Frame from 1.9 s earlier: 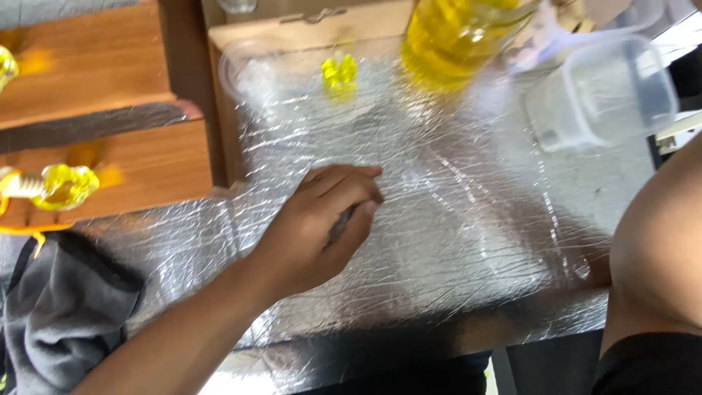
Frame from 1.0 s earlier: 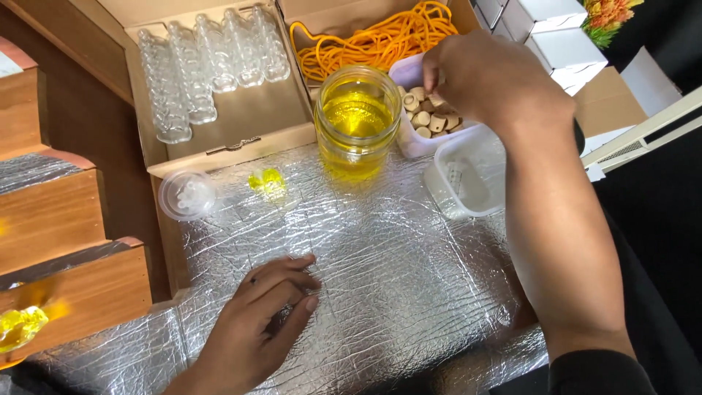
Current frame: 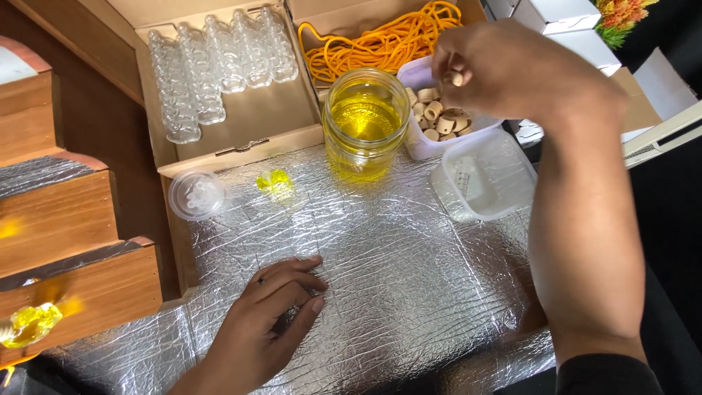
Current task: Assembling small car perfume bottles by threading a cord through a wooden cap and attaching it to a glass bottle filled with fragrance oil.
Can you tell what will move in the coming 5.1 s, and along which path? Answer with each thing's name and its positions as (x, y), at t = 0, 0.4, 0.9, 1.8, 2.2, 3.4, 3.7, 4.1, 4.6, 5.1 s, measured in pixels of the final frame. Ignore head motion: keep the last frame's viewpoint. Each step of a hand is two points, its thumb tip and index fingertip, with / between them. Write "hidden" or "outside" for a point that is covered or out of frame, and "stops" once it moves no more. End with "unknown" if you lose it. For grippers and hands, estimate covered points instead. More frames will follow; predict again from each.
ribbed wooden cap: (456, 79) hidden hidden hidden (304, 252) (274, 263) (275, 253) (270, 260) (266, 269) (267, 269)
left hand: (321, 305)/(326, 302) (286, 286)/(301, 271) (285, 286)/(288, 259) (259, 274)/(264, 246) (277, 285)/(269, 257) (259, 277)/(265, 265) (258, 275)/(269, 248) (243, 259)/(264, 258) (245, 276)/(261, 267) (245, 269)/(266, 257)
right hand: (449, 94)/(454, 91) (397, 251)/(367, 249) (336, 272)/(282, 282) (344, 270)/(319, 263) (344, 235)/(303, 248) (288, 261)/(283, 257) (290, 260)/(281, 240) (281, 276)/(265, 247) (285, 284)/(276, 261) (285, 284)/(280, 257)

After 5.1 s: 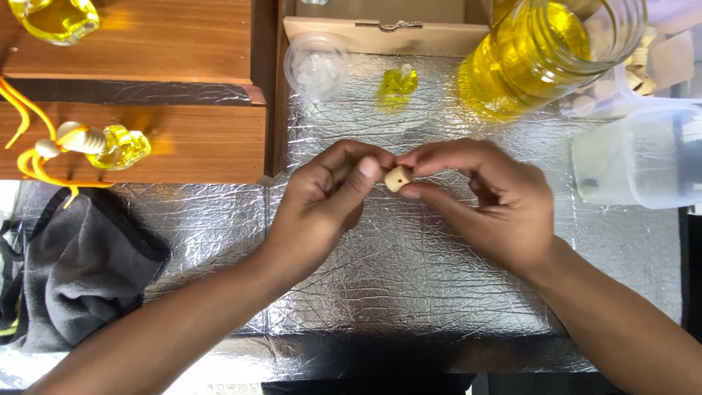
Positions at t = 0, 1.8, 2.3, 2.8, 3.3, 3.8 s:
ribbed wooden cap: (397, 178) (417, 179) (421, 191) (415, 188) (414, 201) (416, 201)
orange cord: hidden hidden hidden hidden (445, 244) (460, 213)
left hand: (378, 169)/(395, 165) (413, 186)/(411, 177) (417, 192)/(418, 176) (407, 190)/(411, 176) (411, 204)/(410, 189) (411, 199)/(409, 189)

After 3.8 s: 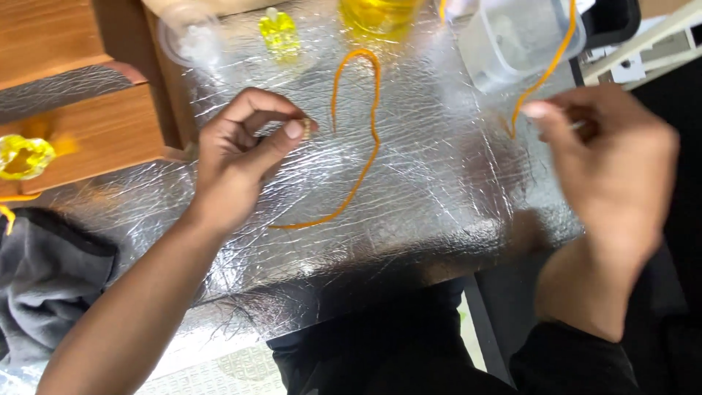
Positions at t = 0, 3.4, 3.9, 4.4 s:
orange cord: (562, 49) outside hidden hidden
right hand: (532, 107)/(552, 106) outside unknown

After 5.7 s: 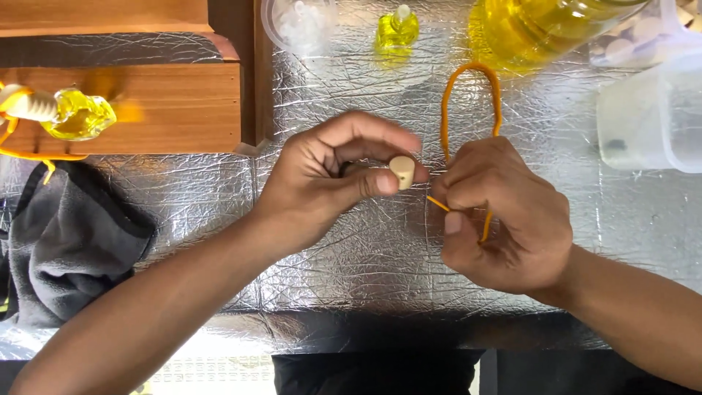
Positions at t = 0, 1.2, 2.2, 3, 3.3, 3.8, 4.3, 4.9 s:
ribbed wooden cap: (401, 171) (410, 183) (412, 182) (406, 167) (408, 157) (405, 155) (423, 155) (414, 172)
orange cord: (496, 104) (479, 91) (485, 94) (483, 96) (484, 98) (484, 101) (482, 114) (476, 95)
left hand: (400, 184)/(410, 150) (416, 198)/(406, 165) (418, 205)/(402, 175) (405, 185)/(398, 148) (389, 165)/(392, 145) (391, 163)/(392, 158) (348, 124)/(347, 130) (356, 122)/(368, 102)
right hand: (448, 207)/(447, 213) (426, 182)/(417, 167) (427, 177)/(423, 161) (423, 185)/(417, 161) (425, 176)/(419, 151) (419, 172)/(410, 147) (431, 171)/(438, 140) (421, 187)/(415, 167)

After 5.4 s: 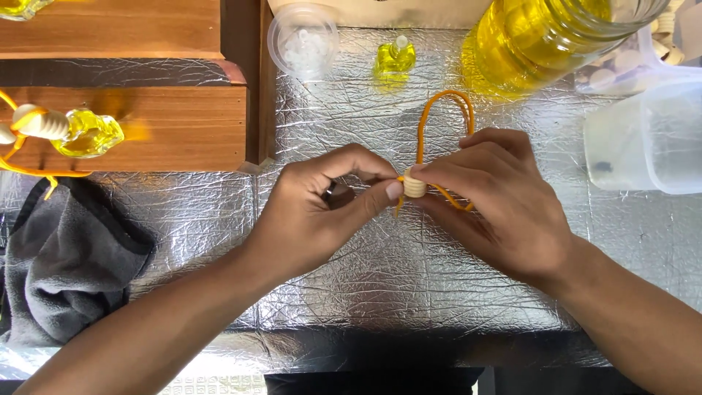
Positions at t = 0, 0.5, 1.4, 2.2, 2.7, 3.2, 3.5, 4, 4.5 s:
ribbed wooden cap: (415, 184) (452, 155) (447, 183) (422, 210) (423, 191) (417, 183) (472, 140) (525, 80) (415, 159)
orange cord: (469, 123) (466, 128) (441, 221) (437, 225) (441, 212) (427, 217) (442, 193) (467, 170) (428, 232)
left hand: (398, 194)/(403, 190) (368, 185)/(367, 187) (372, 161)/(431, 172) (397, 194)/(395, 183) (408, 205)/(435, 174) (407, 192)/(428, 170) (429, 239)/(446, 212) (430, 253)/(434, 252) (400, 169)/(405, 144)
right hand: (415, 205)/(415, 171) (443, 169)/(459, 145) (439, 210)/(448, 173) (416, 232)/(429, 201) (419, 213)/(427, 181) (420, 196)/(425, 187) (484, 145)/(488, 152) (509, 92)/(544, 101) (421, 173)/(420, 141)

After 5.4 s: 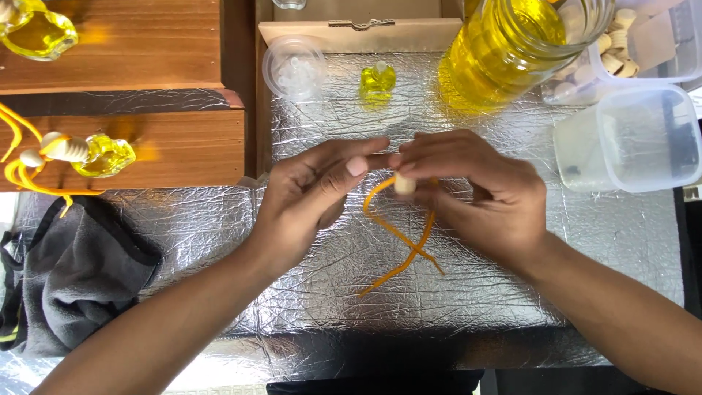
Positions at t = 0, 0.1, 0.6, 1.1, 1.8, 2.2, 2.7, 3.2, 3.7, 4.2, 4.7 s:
ribbed wooden cap: (405, 183) (395, 204) (401, 198) (446, 145) (476, 93) (492, 89) (499, 90) (404, 191) (407, 192) (410, 204) (402, 215)
orange cord: (404, 225) (398, 233) (406, 241) (417, 206) (442, 179) (448, 172) (451, 175) (414, 206) (419, 226) (425, 224) (414, 243)
left hand: (358, 171)/(385, 146) (366, 181)/(392, 147) (392, 217)/(407, 166) (411, 240)/(423, 216) (417, 260)/(432, 252) (419, 258)/(426, 255) (420, 261)/(423, 260) (345, 168)/(332, 141) (388, 198)/(391, 191) (355, 174)/(389, 173) (392, 231)/(396, 188)
right hand: (401, 202)/(408, 174) (390, 227)/(400, 193) (400, 217)/(408, 192) (438, 156)/(459, 139) (459, 108)/(494, 83) (473, 103)/(513, 78) (481, 102)/(524, 79) (406, 213)/(406, 185) (408, 210)/(411, 182) (407, 227)/(415, 193) (398, 235)/(406, 202)

